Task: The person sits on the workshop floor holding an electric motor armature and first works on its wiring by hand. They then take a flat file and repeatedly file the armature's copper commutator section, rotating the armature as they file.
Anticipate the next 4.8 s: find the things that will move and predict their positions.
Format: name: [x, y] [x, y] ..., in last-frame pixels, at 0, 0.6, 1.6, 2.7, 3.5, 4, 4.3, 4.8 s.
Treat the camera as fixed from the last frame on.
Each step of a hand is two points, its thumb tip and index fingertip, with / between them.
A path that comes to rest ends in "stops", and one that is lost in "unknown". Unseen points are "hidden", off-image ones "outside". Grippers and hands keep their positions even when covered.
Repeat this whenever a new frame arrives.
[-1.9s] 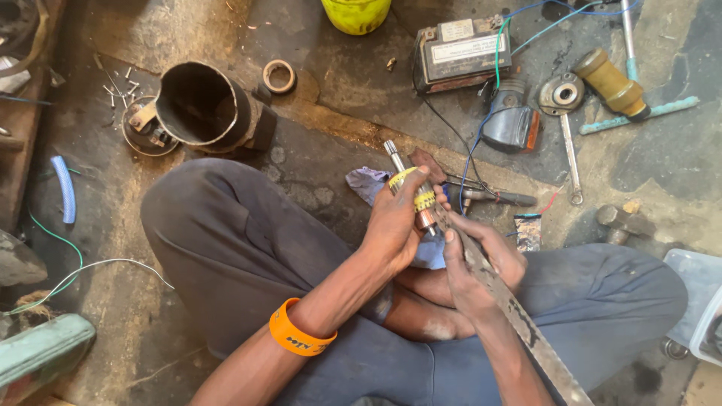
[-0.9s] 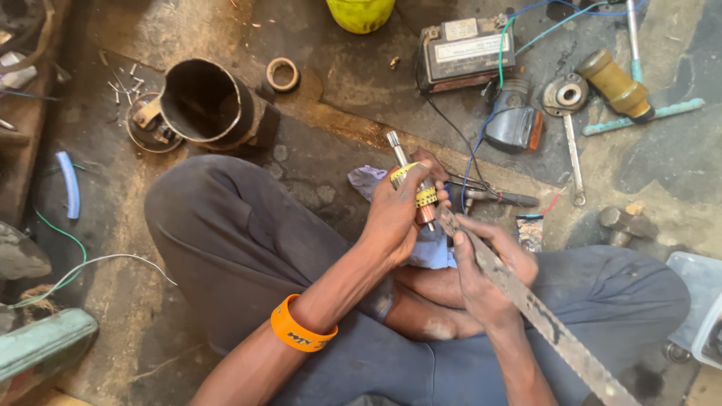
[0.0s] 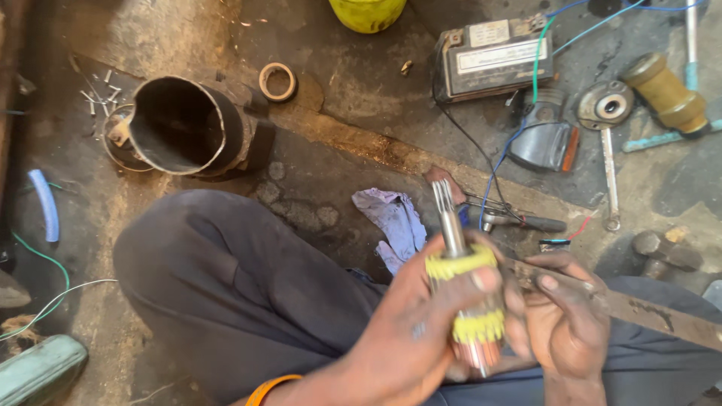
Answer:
motor armature with yellow bands: [468, 295] [433, 253] [418, 246] [415, 232] [425, 242] [419, 237] stops
long flat metal file blade: [637, 312] [577, 387] outside outside outside outside [553, 404] outside
left hand: [488, 275]/[492, 264] [446, 222]/[450, 221] [426, 219]/[432, 221] [417, 200]/[430, 202] [436, 213]/[443, 219] [427, 208]/[433, 217] [424, 207]/[431, 214] [425, 202]/[434, 209]
right hand: [559, 282]/[538, 263] [512, 328]/[511, 311] [473, 312]/[478, 292] [478, 314]/[479, 294] [484, 301]/[491, 282] [471, 297]/[475, 282] [468, 293]/[473, 278] [466, 301]/[473, 285]

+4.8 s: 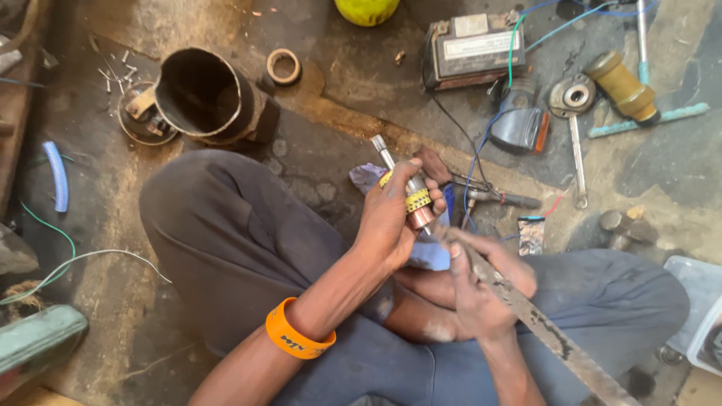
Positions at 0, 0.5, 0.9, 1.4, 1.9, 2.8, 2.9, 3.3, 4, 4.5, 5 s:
motor armature with yellow bands: [410, 189] [426, 198] [422, 195] [415, 195] [410, 196] [414, 197] stops
long flat metal file blade: [538, 325] [561, 268] [555, 313] [537, 318] [525, 313] [532, 318] [531, 318] [537, 313] [587, 299] [554, 310] [553, 317]
left hand: [416, 162]/[424, 170] [434, 169]/[445, 173] [438, 171]/[439, 171] [428, 170]/[429, 176] [420, 171]/[424, 177] [423, 172]/[427, 178] [425, 173]/[432, 180] [430, 172]/[431, 178] [431, 165]/[432, 171] [427, 165]/[429, 170] [427, 167]/[425, 169]
right hand: [451, 243]/[457, 230] [516, 246]/[498, 233] [483, 253]/[485, 238] [462, 239]/[466, 224] [455, 238]/[459, 221] [460, 238]/[462, 222] [461, 241]/[464, 225] [463, 243]/[467, 230] [480, 252]/[475, 241] [474, 245]/[477, 228] [469, 246]/[472, 230]

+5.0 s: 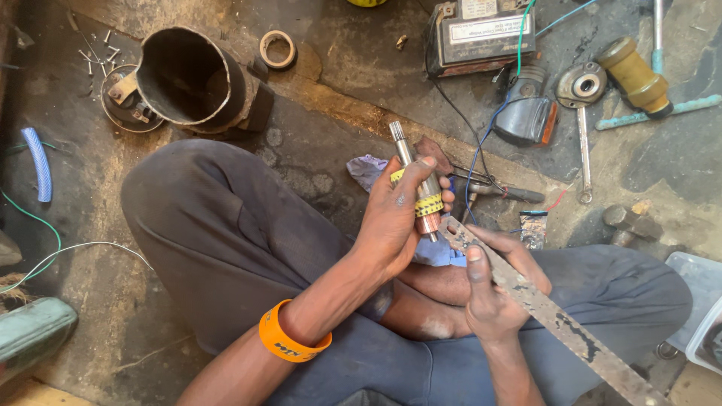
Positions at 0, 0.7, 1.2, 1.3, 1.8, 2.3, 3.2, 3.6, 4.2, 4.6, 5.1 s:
motor armature with yellow bands: [420, 189] [419, 190] [415, 189] [415, 189] [411, 189] [412, 189] [423, 186] [415, 187] [410, 189] [408, 190] [404, 182]
long flat metal file blade: [560, 323] [541, 321] [533, 320] [537, 322] [518, 318] [537, 317] [560, 321] [535, 324] [518, 321] [511, 317] [518, 315]
left hand: [429, 162]/[428, 163] [426, 162]/[424, 165] [423, 161]/[424, 169] [422, 162]/[420, 168] [418, 161]/[415, 164] [418, 163]/[418, 164] [429, 153]/[436, 160] [420, 152]/[423, 162] [414, 158]/[414, 168] [409, 157]/[410, 167] [404, 148]/[410, 159]
right hand: [473, 245]/[476, 228] [464, 238]/[469, 222] [460, 233]/[465, 216] [461, 237]/[466, 220] [452, 232]/[457, 213] [453, 230]/[455, 212] [470, 240]/[474, 223] [456, 238]/[462, 223] [447, 235]/[451, 218] [445, 233]/[449, 215] [448, 237]/[452, 220]

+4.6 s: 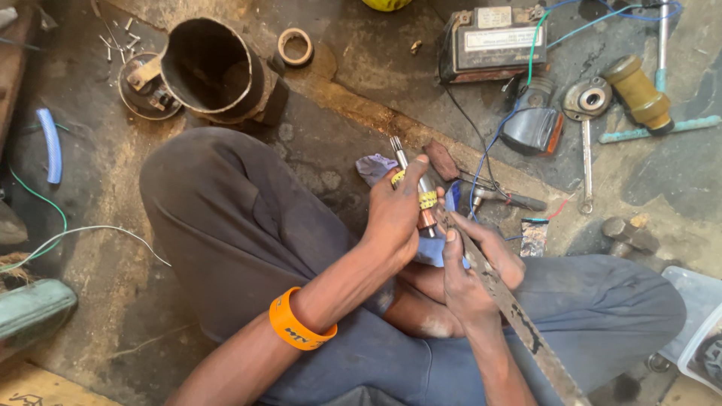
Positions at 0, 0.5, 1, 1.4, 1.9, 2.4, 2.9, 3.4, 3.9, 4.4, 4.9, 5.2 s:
long flat metal file blade: [516, 315] [522, 313] [549, 314] [518, 311] [511, 309] [576, 296] [553, 314] [506, 313] [520, 312] [534, 311] [585, 300] [564, 314]
left hand: [421, 156]/[421, 167] [417, 147]/[421, 158] [434, 148]/[436, 160] [429, 151]/[432, 160] [422, 155]/[426, 167] [431, 153]/[434, 166] [431, 155]/[435, 167] [421, 156]/[425, 163] [421, 157]/[424, 164] [422, 156]/[423, 162] [427, 153]/[432, 161] [428, 155]/[439, 165]
right hand: [454, 231]/[459, 213] [456, 235]/[461, 219] [473, 238]/[477, 224] [457, 232]/[464, 216] [456, 231]/[462, 212] [477, 237]/[473, 222] [468, 240]/[471, 226] [451, 235]/[456, 220] [456, 233]/[460, 219] [457, 228]/[460, 213] [484, 245]/[479, 234] [478, 246]/[477, 231]

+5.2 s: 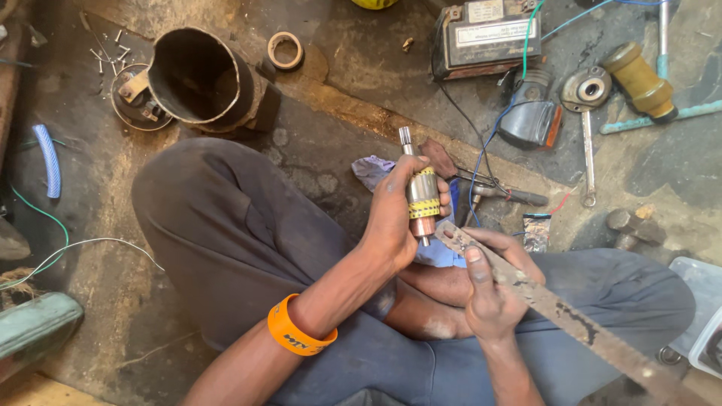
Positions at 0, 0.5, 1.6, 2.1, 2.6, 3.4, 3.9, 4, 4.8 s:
long flat metal file blade: [564, 316] [543, 321] [521, 315] [477, 259] [620, 365] [536, 382] [526, 371] [525, 365] [577, 353]
left hand: [421, 157]/[433, 167] [416, 163]/[425, 167] [408, 161]/[417, 164] [410, 164]/[423, 170] [415, 161]/[429, 178] [408, 165]/[422, 182] [403, 162]/[419, 176] [408, 166]/[424, 181] [410, 159]/[426, 173]
right hand: [475, 249]/[474, 233] [457, 244]/[465, 230] [453, 240]/[459, 225] [446, 222]/[446, 205] [504, 277]/[497, 257] [449, 271]/[455, 251] [447, 264]/[455, 245] [447, 261]/[454, 242] [458, 262]/[458, 250]

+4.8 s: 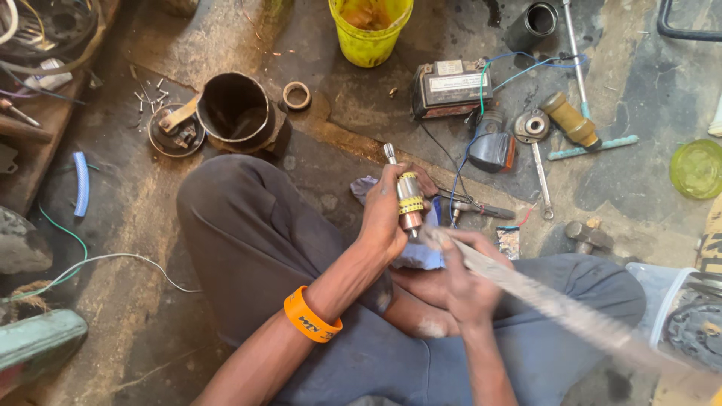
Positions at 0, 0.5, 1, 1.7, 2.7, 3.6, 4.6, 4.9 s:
long flat metal file blade: [541, 298] [531, 304] [512, 306] [500, 308] [494, 304] [510, 307] [512, 304] [509, 297]
left hand: [403, 164]/[415, 176] [401, 159]/[420, 173] [400, 160]/[415, 173] [393, 175]/[406, 181] [392, 174]/[406, 180] [401, 175]/[413, 182] [402, 166]/[417, 175] [399, 166]/[412, 174]
right hand: [445, 238]/[444, 230] [450, 234]/[453, 227] [441, 236]/[448, 225] [435, 233]/[441, 221] [430, 232]/[433, 219] [435, 232]/[438, 221] [438, 235]/[445, 226] [432, 233]/[439, 224]

